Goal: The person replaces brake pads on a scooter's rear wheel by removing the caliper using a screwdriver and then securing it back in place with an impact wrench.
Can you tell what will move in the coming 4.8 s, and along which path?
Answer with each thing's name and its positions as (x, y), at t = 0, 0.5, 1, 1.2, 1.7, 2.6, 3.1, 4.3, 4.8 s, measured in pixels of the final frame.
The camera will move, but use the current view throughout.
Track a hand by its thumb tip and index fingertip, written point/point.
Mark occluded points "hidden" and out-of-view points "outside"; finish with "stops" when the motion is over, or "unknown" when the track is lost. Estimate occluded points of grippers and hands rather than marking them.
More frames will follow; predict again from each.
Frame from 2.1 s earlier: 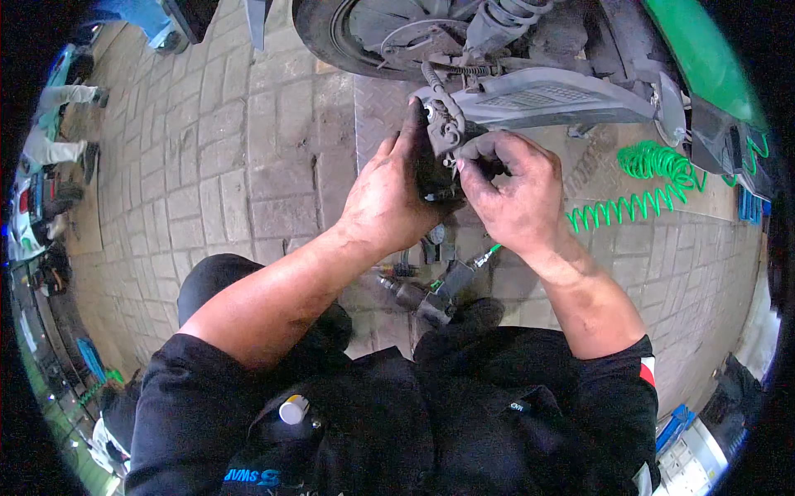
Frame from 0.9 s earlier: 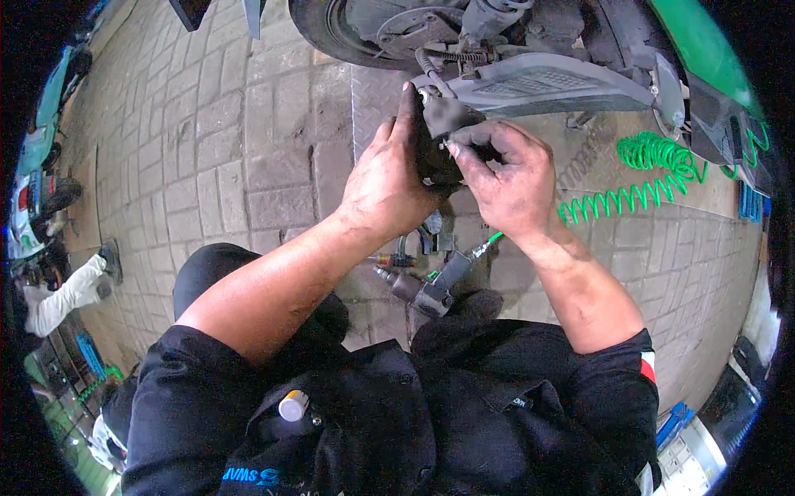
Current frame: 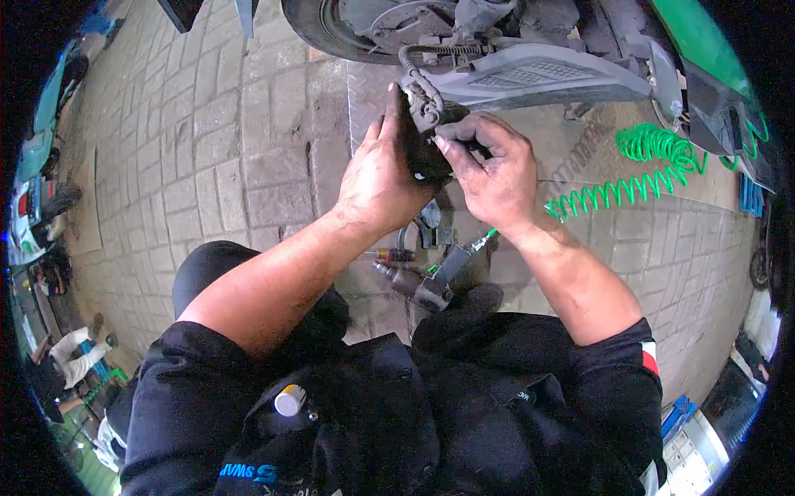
grey brake caliper: (429, 126) (432, 126) (433, 126) (434, 130) (430, 128) (378, 138) (366, 135) (393, 142) (409, 142)
brake pad: (445, 236) (445, 236) (445, 236) (445, 236) (445, 236) (445, 236) hidden (507, 115) (436, 133)
left hand: (440, 177)/(384, 89) (448, 177)/(389, 87) (442, 181)/(389, 95) (440, 178)/(389, 90) (451, 174)/(391, 85) (367, 121)/(376, 113) (354, 115)/(356, 112) (320, 87)/(389, 91) (363, 110)/(394, 97)
right hand: (446, 143)/(449, 136) (454, 141)/(458, 135) (449, 149)/(454, 143) (451, 147)/(457, 143) (456, 156)/(457, 135) (427, 180)/(431, 149) (443, 248)/(464, 231) (492, 144)/(495, 108) (435, 153)/(455, 111)

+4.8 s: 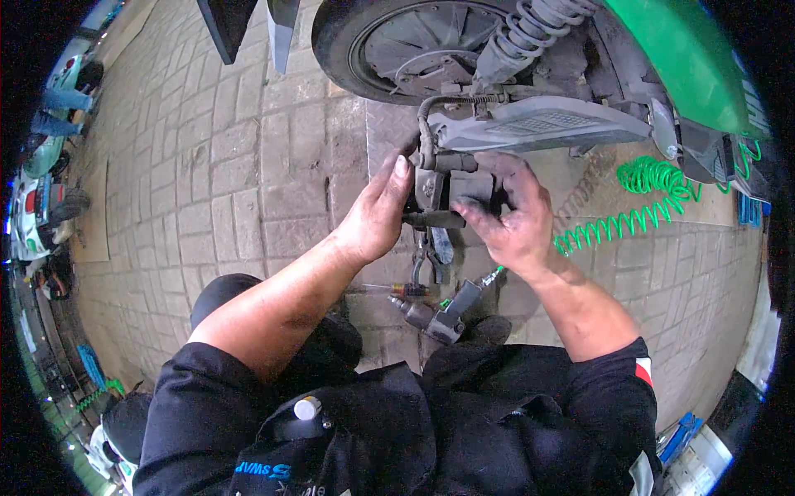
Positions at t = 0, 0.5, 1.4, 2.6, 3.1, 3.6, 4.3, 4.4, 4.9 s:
grey brake caliper: (437, 188) (446, 191) (453, 186) (463, 197) (467, 198) (461, 191) (466, 191) stops
left hand: (400, 159)/(422, 144) (423, 164)/(420, 140) (430, 168)/(416, 136) (452, 222)/(434, 148) (462, 238)/(436, 150) (463, 225)/(432, 152) stops
right hand: (462, 201)/(481, 163) (462, 200)/(485, 179) (473, 181)/(486, 197) (466, 208)/(461, 170) (459, 216)/(458, 176) (467, 205)/(470, 157) (474, 214)/(494, 184) (473, 214)/(489, 187) (476, 205)/(492, 189)

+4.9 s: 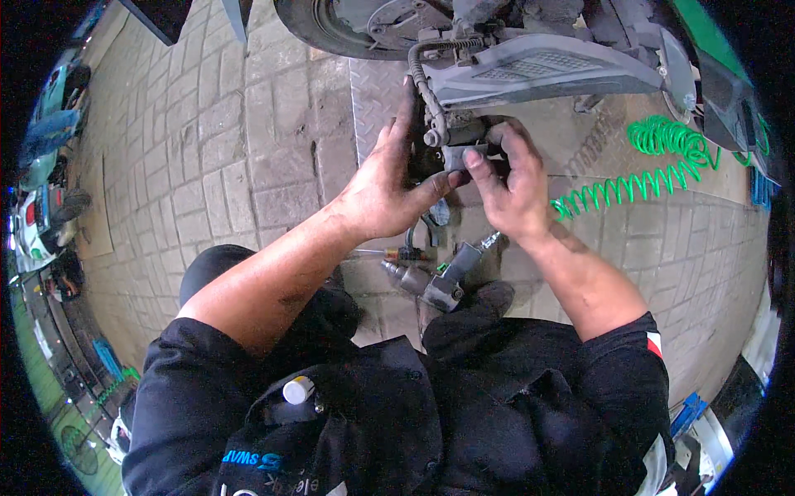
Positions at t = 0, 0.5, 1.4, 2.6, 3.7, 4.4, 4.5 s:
grey brake caliper: (451, 145) (458, 153) (442, 151) (395, 151) (422, 139) (412, 137) (416, 143)
screwdriver with black and amber handle: (397, 253) (397, 253) (397, 253) (384, 255) (661, 193) (672, 183) (572, 149)
left hand: (450, 184)/(401, 93) (453, 190)/(420, 101) (443, 176)/(415, 98) (379, 128)/(384, 136) (405, 125)/(409, 117) (391, 137)/(394, 120) (406, 149)/(403, 110)
right hand: (460, 159)/(480, 140) (468, 160)/(486, 112) (458, 165)/(455, 125) (388, 252)/(393, 248) (457, 130)/(468, 131) (484, 138)/(489, 122) (477, 143)/(480, 122)

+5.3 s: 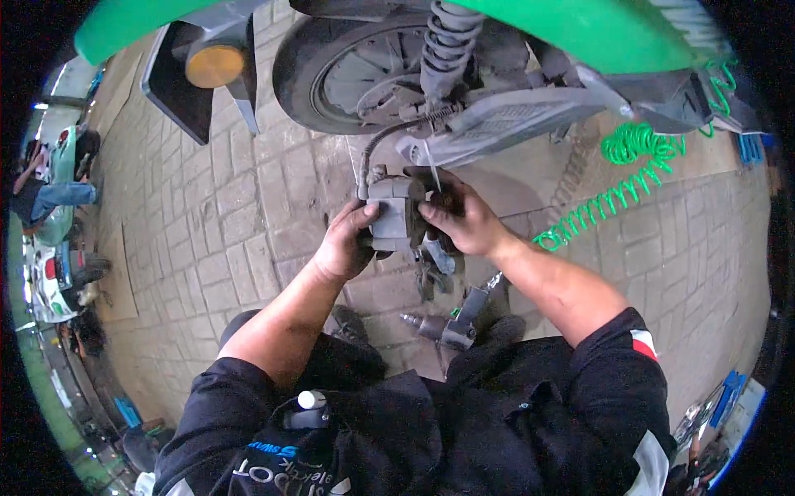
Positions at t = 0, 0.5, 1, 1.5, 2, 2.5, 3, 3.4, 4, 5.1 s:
grey brake caliper: (394, 213) (366, 210) (348, 204) (348, 201) (359, 204) (365, 210) (375, 208) (404, 201) (403, 197) (378, 221)
screwdriver with black and amber handle: (440, 196) (410, 203) (392, 202) (392, 204) (401, 205) (409, 207) (419, 201) (433, 204) (576, 230) (357, 204)
left hand: (368, 202)/(385, 199) (336, 204)/(333, 191) (353, 222)/(330, 205) (358, 223)/(329, 205) (360, 222)/(335, 208) (349, 207)/(342, 194) (359, 200)/(369, 193) (404, 221)/(375, 188) (403, 216)/(379, 174) (393, 232)/(377, 195)
right hand: (418, 204)/(415, 177) (385, 219)/(377, 180) (367, 212)/(359, 181) (366, 209)/(362, 181) (376, 210)/(372, 180) (382, 213)/(374, 189) (386, 221)/(377, 188) (426, 213)/(403, 176) (616, 238)/(572, 189) (405, 135)/(394, 144)

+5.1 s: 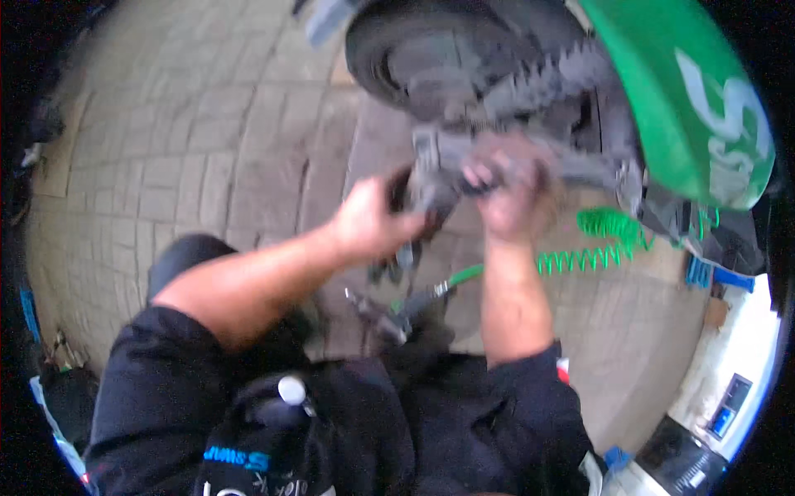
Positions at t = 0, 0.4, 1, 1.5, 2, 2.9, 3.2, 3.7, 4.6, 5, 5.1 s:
grey brake caliper: (434, 192) (463, 187) (479, 207) (493, 216) (506, 205) stops
screwdriver with black and amber handle: (509, 177) (539, 191) (578, 191) (613, 197) (666, 266) (661, 247) (563, 228) (554, 234) stops
left hand: (451, 210)/(438, 167) (462, 217)/(455, 173) (482, 217)/(465, 179) (486, 170)/(504, 171) (495, 150)/(525, 167) (490, 157)/(522, 174) (486, 150)/(518, 166) (496, 156)/(516, 167) (502, 154)/(508, 159) unknown
right hand: (549, 147)/(529, 145) (613, 213)/(581, 214) (626, 210)/(583, 166) (649, 215)/(621, 175) (707, 297)/(683, 265) (685, 250)/(668, 227) (530, 207)/(549, 191) (518, 220)/(547, 202) (519, 228)/(538, 205) (525, 219)/(545, 200) (522, 219)/(543, 198)

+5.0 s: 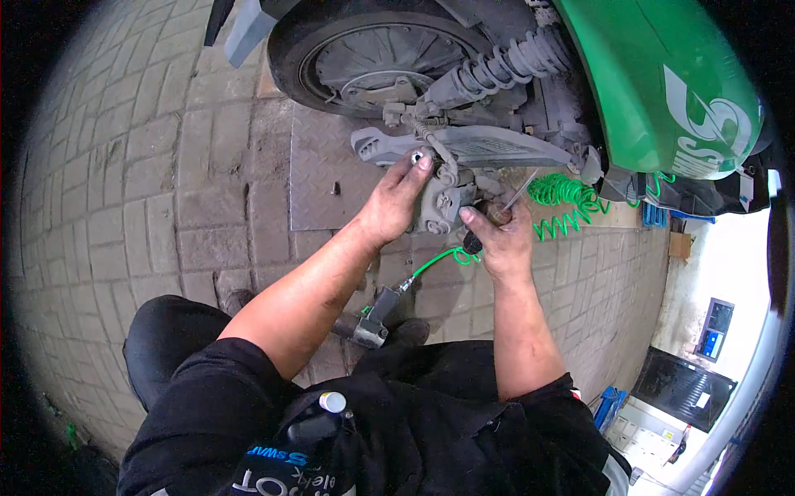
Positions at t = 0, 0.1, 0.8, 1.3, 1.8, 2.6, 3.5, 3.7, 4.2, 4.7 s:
grey brake caliper: (445, 201) (440, 199) (436, 214) (415, 204) (414, 191) (412, 189) (404, 188) (400, 188) (409, 183) (406, 178)
screwdriver with black and amber handle: (496, 215) (490, 212) (475, 218) (467, 207) (467, 196) (464, 202) (448, 206) (448, 205) (540, 202) (582, 206)
right hand: (459, 210)/(475, 184) (456, 210)/(473, 183) (450, 216)/(454, 182) (439, 210)/(441, 177) (432, 193)/(439, 162) (428, 209)/(441, 174) (415, 209)/(433, 204) (421, 204)/(437, 199) (562, 207)/(538, 205) (577, 210)/(553, 203)

